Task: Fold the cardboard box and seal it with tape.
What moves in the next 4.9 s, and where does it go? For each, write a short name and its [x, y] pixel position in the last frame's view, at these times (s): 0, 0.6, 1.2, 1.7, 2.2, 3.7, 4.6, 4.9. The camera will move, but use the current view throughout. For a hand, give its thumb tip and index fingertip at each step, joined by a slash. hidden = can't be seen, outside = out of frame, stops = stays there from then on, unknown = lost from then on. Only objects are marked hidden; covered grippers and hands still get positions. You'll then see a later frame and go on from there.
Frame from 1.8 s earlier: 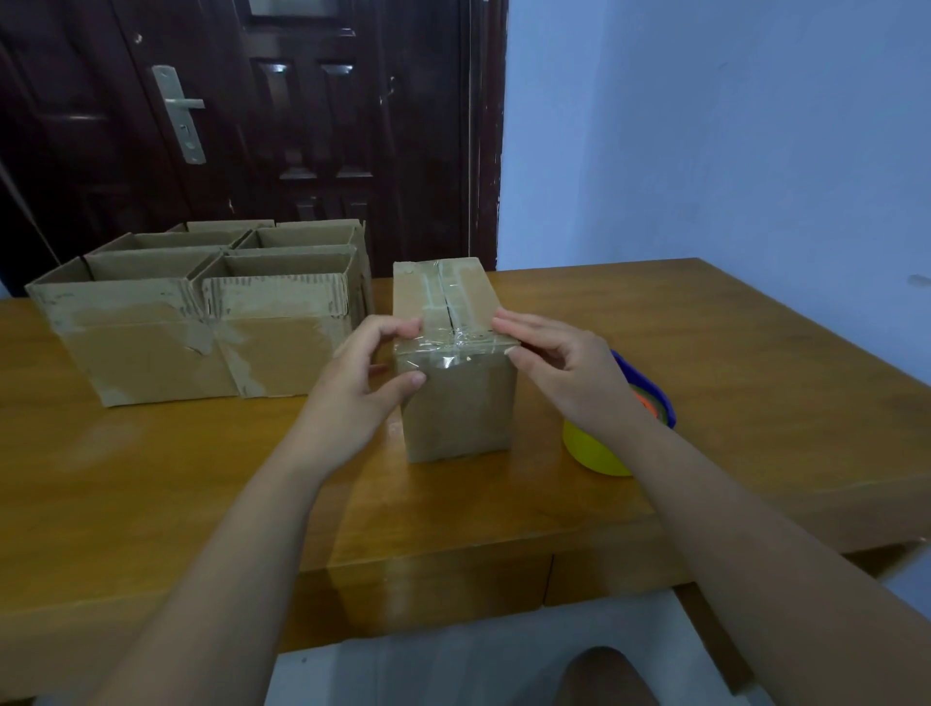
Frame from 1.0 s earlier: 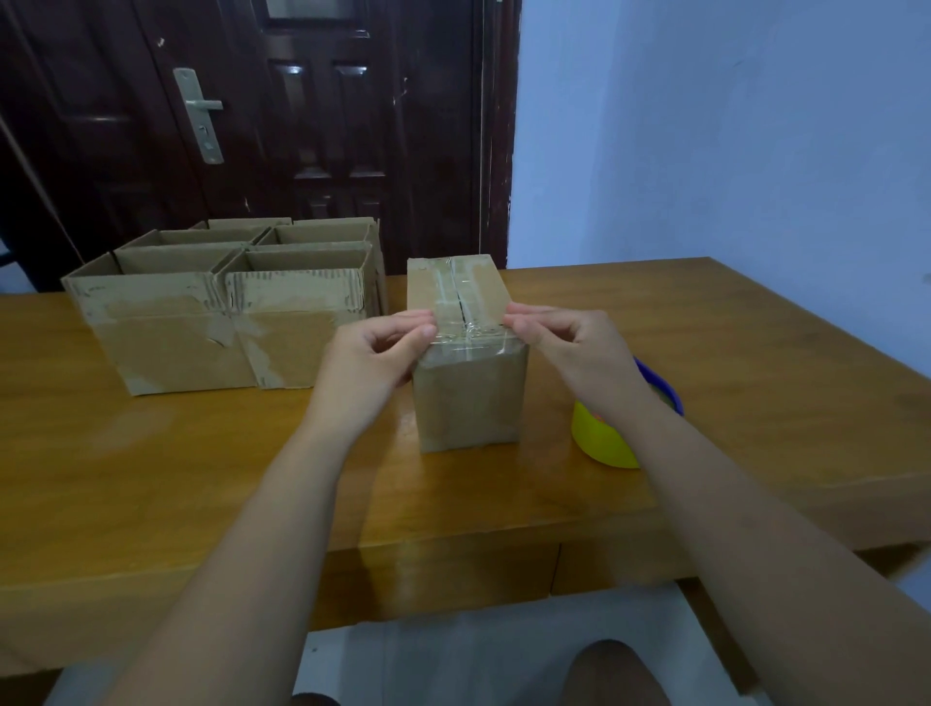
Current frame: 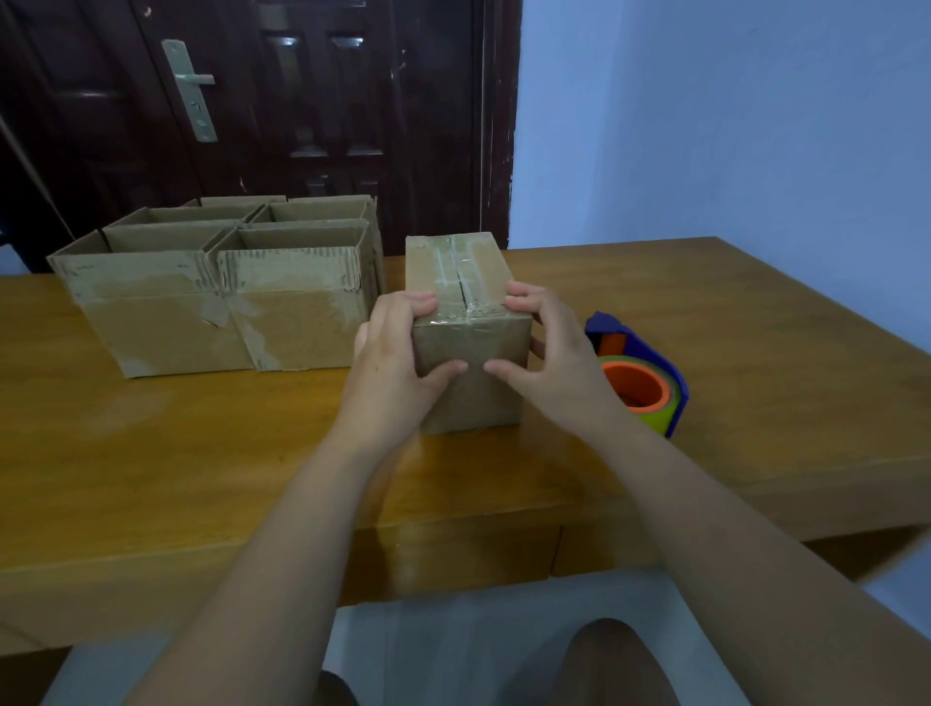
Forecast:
brown cardboard box: [467, 335] [464, 345] [470, 334] [426, 384] [457, 382] [497, 345] stops
blue and orange tape dispenser with yellow roll: [637, 381] [637, 381] [637, 381] [637, 381] [637, 381] [609, 363] [682, 294] [686, 301]
left hand: [468, 362]/[434, 305] [423, 322]/[451, 305] [387, 244]/[356, 185] [310, 272]/[319, 319] [345, 401]/[371, 339] [498, 325]/[491, 291] [688, 258]/[624, 237] [588, 267]/[599, 259]
right hand: [484, 358]/[500, 302] [486, 322]/[499, 302] [507, 414]/[540, 365] [542, 345]/[510, 305] [486, 323]/[462, 312] [617, 365]/[614, 351] [665, 330]/[702, 261] [678, 340]/[736, 241]

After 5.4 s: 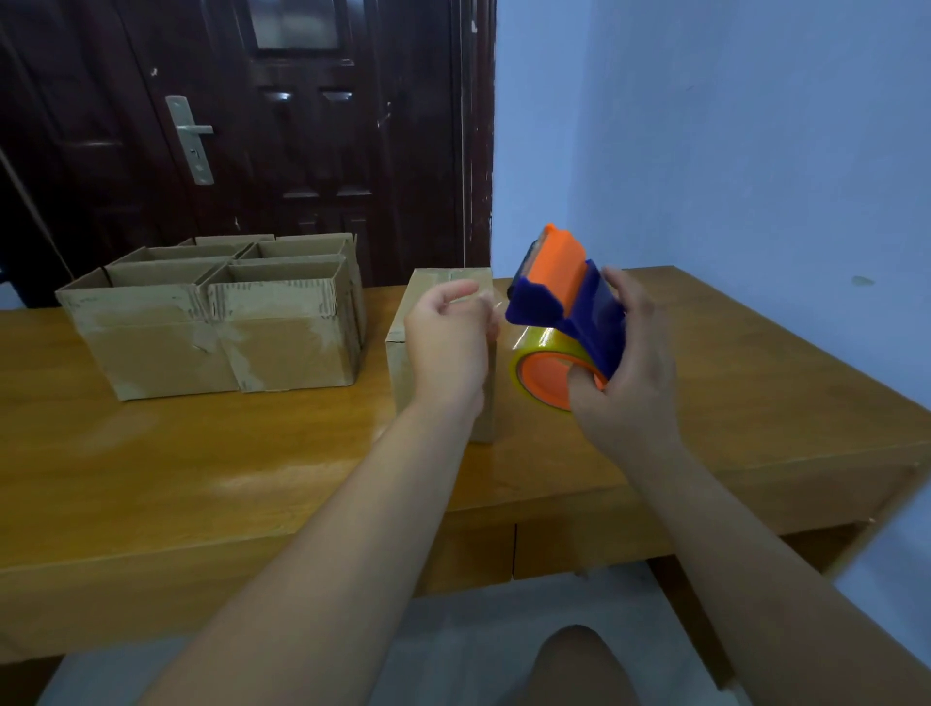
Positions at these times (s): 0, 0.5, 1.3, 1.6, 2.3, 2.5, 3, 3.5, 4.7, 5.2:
brown cardboard box: [442, 354] [442, 354] [442, 354] [442, 354] [442, 354] [442, 354] [442, 354] [442, 354] [428, 353] [421, 354]
blue and orange tape dispenser with yellow roll: [564, 320] [561, 308] [562, 309] [548, 321] [550, 328] [543, 319] [543, 326] [543, 335] [525, 357] [517, 359]
left hand: [478, 299]/[475, 281] [478, 298]/[477, 295] [423, 290]/[423, 286] [387, 284]/[386, 280] [370, 308]/[369, 311] [364, 312]/[367, 315] [368, 316]/[373, 323] [378, 329]/[376, 332] [399, 398]/[377, 331] [454, 350]/[450, 293]
right hand: [561, 363]/[601, 271] [552, 344]/[584, 277] [550, 343]/[571, 272] [538, 362]/[545, 260] [540, 345]/[534, 249] [532, 336]/[535, 265] [528, 331]/[524, 267] [531, 338]/[525, 279] [522, 348]/[522, 298] [507, 348]/[518, 301]

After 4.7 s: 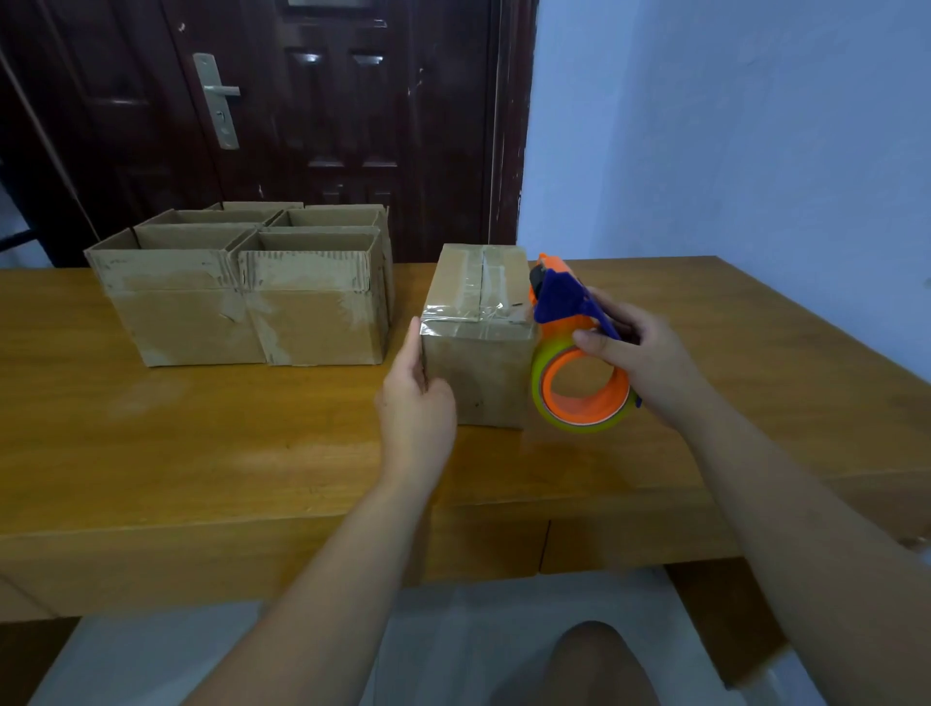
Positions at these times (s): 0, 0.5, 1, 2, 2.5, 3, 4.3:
blue and orange tape dispenser with yellow roll: [577, 346] [573, 352] [622, 334] [648, 389] [666, 365] [659, 408] [628, 383]
left hand: [436, 382]/[416, 310] [499, 334]/[498, 273] [481, 330]/[499, 283] [488, 323]/[499, 286] [522, 380]/[528, 321] [530, 410]/[527, 360] [503, 366]/[520, 324]
right hand: [575, 337]/[574, 282] [559, 336]/[570, 285] [595, 338]/[602, 246] [602, 389]/[595, 304] [586, 355]/[563, 295] [594, 395]/[595, 390] [613, 345]/[643, 379]

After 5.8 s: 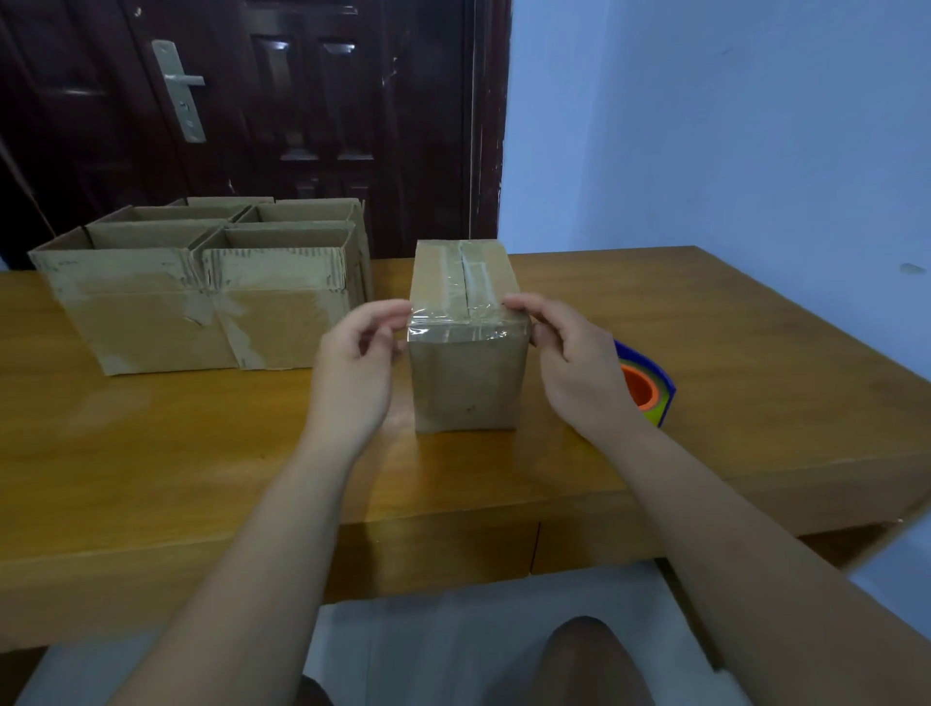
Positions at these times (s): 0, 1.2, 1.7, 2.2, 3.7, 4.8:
brown cardboard box: [465, 338] [465, 339] [468, 340] [466, 339] [465, 339] [477, 273]
left hand: [385, 321]/[408, 296] [407, 332]/[423, 310] [432, 328]/[422, 314] [462, 372]/[427, 313] [441, 333]/[427, 317] [446, 253]/[443, 206]
right hand: [539, 324]/[507, 296] [527, 335]/[511, 303] [520, 332]/[512, 303] [512, 345]/[511, 307] [515, 324]/[506, 310] [533, 252]/[527, 245]

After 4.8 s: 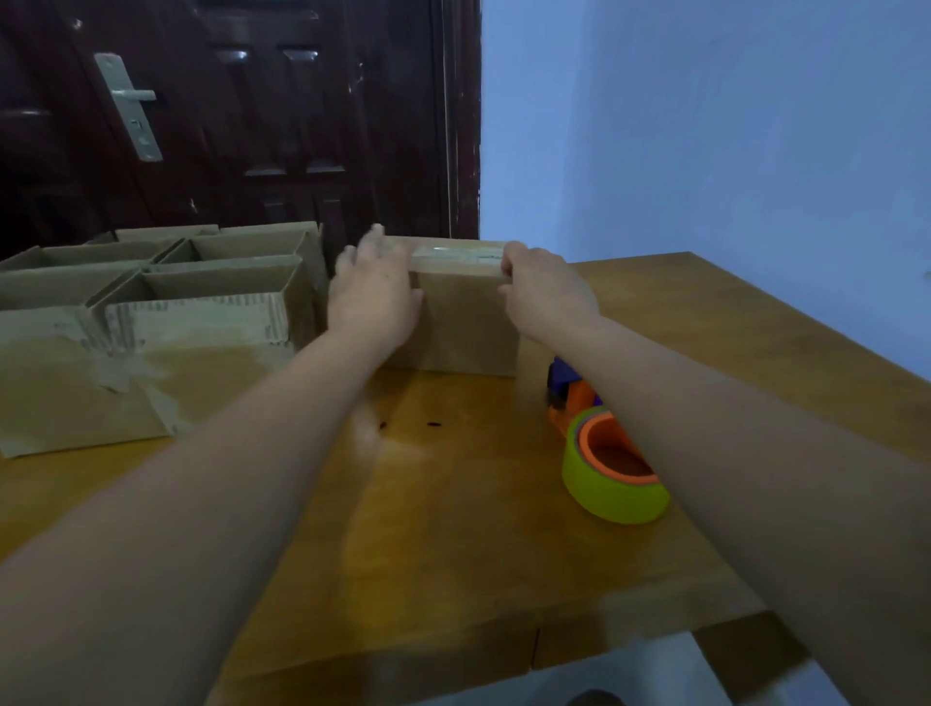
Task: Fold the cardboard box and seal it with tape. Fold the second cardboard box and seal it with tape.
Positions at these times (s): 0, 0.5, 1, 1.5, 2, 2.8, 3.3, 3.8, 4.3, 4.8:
brown cardboard box: [451, 307] [458, 257] [453, 242] [409, 260] stops
brown cardboard box: [215, 349] [215, 349] [215, 349] [215, 349] [229, 354] [382, 428] [384, 428] [364, 435] [370, 444] [376, 445]
left hand: [414, 286]/[407, 231] [408, 245]/[422, 220] [405, 249]/[414, 206] [366, 226]/[356, 207] [270, 352]/[265, 298] [480, 405]/[456, 391] [351, 364]/[292, 275] [292, 391]/[296, 345] [300, 396]/[246, 317] [379, 408]/[346, 357]
right hand: [515, 281]/[507, 272] [517, 244]/[516, 220] [516, 245]/[507, 201] [379, 272]/[379, 256] [295, 355]/[282, 274] [406, 409]/[429, 348] [412, 320]/[392, 323] [438, 363]/[399, 341] [414, 378]/[430, 306] [443, 362]/[441, 339]

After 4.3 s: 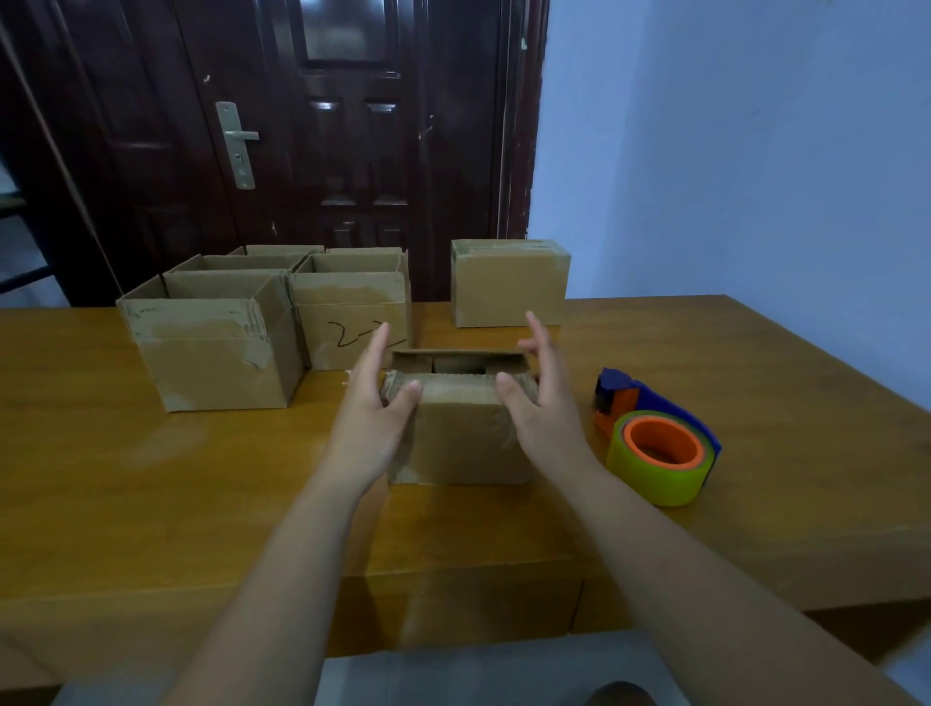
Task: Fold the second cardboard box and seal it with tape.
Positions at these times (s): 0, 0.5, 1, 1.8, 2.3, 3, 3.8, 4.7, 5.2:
brown cardboard box: [460, 418] [467, 418] [489, 422] [488, 425] [484, 428] [463, 433] stops
blue and orange tape dispenser with yellow roll: [656, 440] [656, 440] [646, 435] [568, 311] [537, 283] [490, 319] [470, 319] [451, 305] [456, 301]
left hand: [416, 374]/[383, 313] [474, 387]/[446, 351] [497, 389]/[468, 357] [495, 390]/[469, 358] [474, 367]/[466, 359] [452, 293]/[445, 313] [404, 325]/[353, 298] [368, 376]/[307, 371] [373, 376]/[323, 375]
right hand: [499, 369]/[515, 316] [524, 357]/[518, 343] [674, 429]/[677, 431] [585, 263]/[564, 308] [546, 247]/[541, 258] [472, 304]/[482, 258] [455, 321]/[461, 252] [441, 315]/[459, 269] [444, 324]/[465, 267]

